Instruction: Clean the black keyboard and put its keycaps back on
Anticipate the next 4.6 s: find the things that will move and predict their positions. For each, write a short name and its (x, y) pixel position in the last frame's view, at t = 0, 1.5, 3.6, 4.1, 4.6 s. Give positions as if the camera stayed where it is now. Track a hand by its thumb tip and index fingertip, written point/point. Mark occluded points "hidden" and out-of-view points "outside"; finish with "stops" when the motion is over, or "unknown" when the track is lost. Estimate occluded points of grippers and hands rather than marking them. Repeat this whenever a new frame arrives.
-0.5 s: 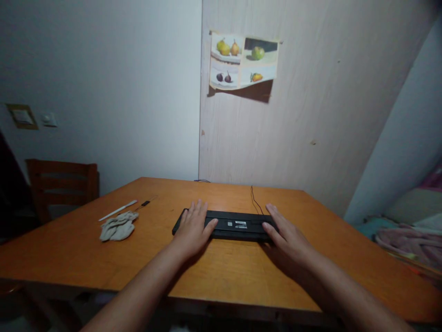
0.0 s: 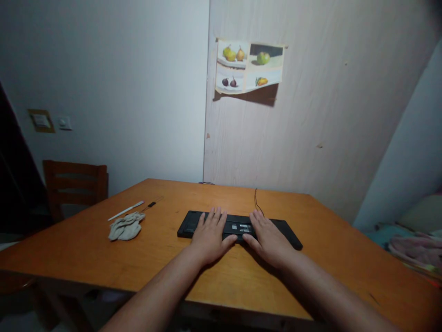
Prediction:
black keyboard: (239, 229) (239, 230) (236, 215) (236, 212) (239, 204)
left hand: (236, 239)/(226, 218) (196, 240)/(194, 221) (204, 202)/(196, 210) (202, 200)/(201, 206) (201, 193)/(201, 193)
right hand: (244, 239)/(248, 220) (286, 246)/(286, 228) (272, 214)/(275, 215) (276, 211)/(274, 210) (282, 202)/(280, 197)

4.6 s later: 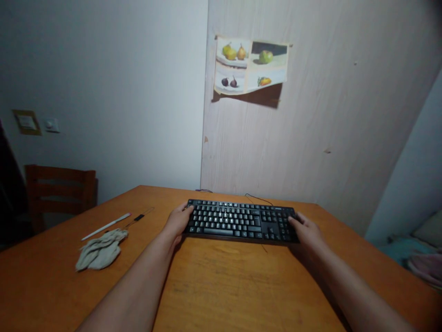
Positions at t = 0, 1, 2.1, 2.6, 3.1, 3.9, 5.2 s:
black keyboard: (241, 221) (242, 230) (243, 228) (246, 222) (246, 220) (244, 218) (239, 237)
left hand: (196, 205)/(197, 204) (190, 219)/(190, 219) (189, 223)/(190, 223) (194, 217)/(194, 216) (196, 210)/(196, 204) (192, 211)/(192, 203) (191, 223)/(190, 224)
right hand: (290, 216)/(288, 210) (295, 227)/(295, 229) (295, 219)/(300, 233) (301, 221)/(299, 219) (302, 224)/(297, 215) (296, 225)/(298, 217) unknown

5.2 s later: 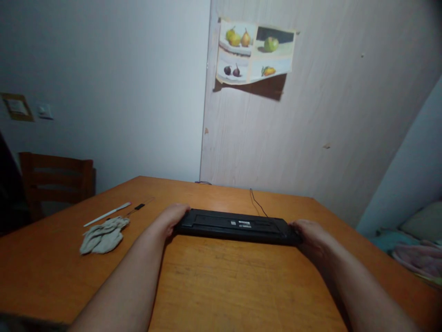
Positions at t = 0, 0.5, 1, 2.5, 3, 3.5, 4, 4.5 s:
black keyboard: (238, 226) (238, 228) (236, 227) (237, 229) (239, 224) (238, 226) (247, 214) (254, 208)
left hand: (191, 212)/(190, 213) (207, 212)/(199, 205) (235, 239)/(223, 216) (200, 203)/(189, 208) (199, 208)/(193, 216) (201, 207)/(196, 218) (188, 206)/(196, 194) (202, 200)/(202, 186)

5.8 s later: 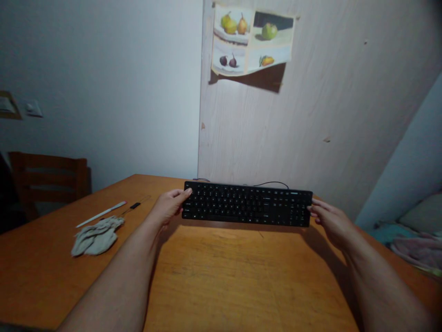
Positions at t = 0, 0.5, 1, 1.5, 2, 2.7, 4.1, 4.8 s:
black keyboard: (246, 204) (242, 216) (241, 225) (239, 231) (238, 232) (241, 237) stops
left hand: (192, 190)/(187, 201) (195, 196)/(185, 207) (197, 205)/(189, 217) (195, 215)/(184, 223) (195, 215)/(182, 221) (199, 215)/(181, 221) (193, 204)/(179, 208) (122, 201)/(120, 208)
right hand: (307, 209)/(304, 201) (298, 215)/(302, 218) (292, 222)/(296, 226) (290, 225)/(294, 231) (292, 224)/(295, 233) (293, 228)/(296, 234) (289, 218)/(292, 224) (280, 199)/(279, 201)

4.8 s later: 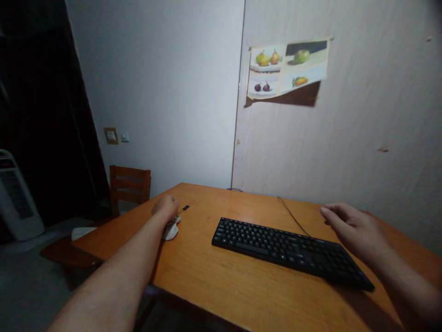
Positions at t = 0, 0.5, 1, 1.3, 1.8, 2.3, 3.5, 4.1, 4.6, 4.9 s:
small white cleaning brush: (167, 211) (167, 211) (167, 210) (174, 203) (231, 206) hidden (294, 232) (298, 226) (291, 230) (291, 233)
right hand: (322, 211)/(321, 213) (311, 221)/(310, 222) (308, 221)/(307, 224) (304, 223)/(304, 224) (287, 231)/(286, 234) (275, 238)/(266, 227) (286, 230)/(283, 231) (291, 224)/(285, 221) (286, 233)/(281, 226) (285, 234)/(282, 227)

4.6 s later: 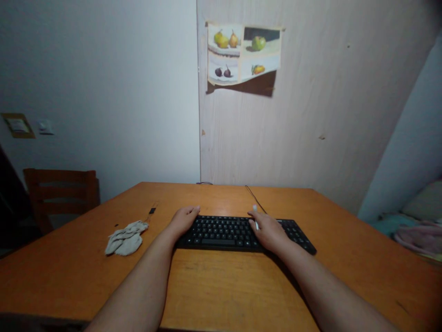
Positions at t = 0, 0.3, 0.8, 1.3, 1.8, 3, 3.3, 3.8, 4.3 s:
small white cleaning brush: (256, 218) (255, 220) (258, 219) (263, 212) (256, 207) (198, 210) (216, 208) (197, 206) (225, 209)
left hand: (201, 207)/(196, 219) (201, 209)/(197, 219) (197, 206)/(195, 218) (187, 201)/(191, 213) (182, 199)/(193, 211) (177, 197)/(194, 205) stops
right hand: (252, 221)/(248, 214) (251, 222)/(248, 216) (251, 218)/(250, 210) (260, 211)/(259, 212) (256, 203)/(257, 207) (195, 207)/(198, 210) (215, 206)/(216, 209) (194, 203)/(196, 206) (225, 205)/(227, 211)

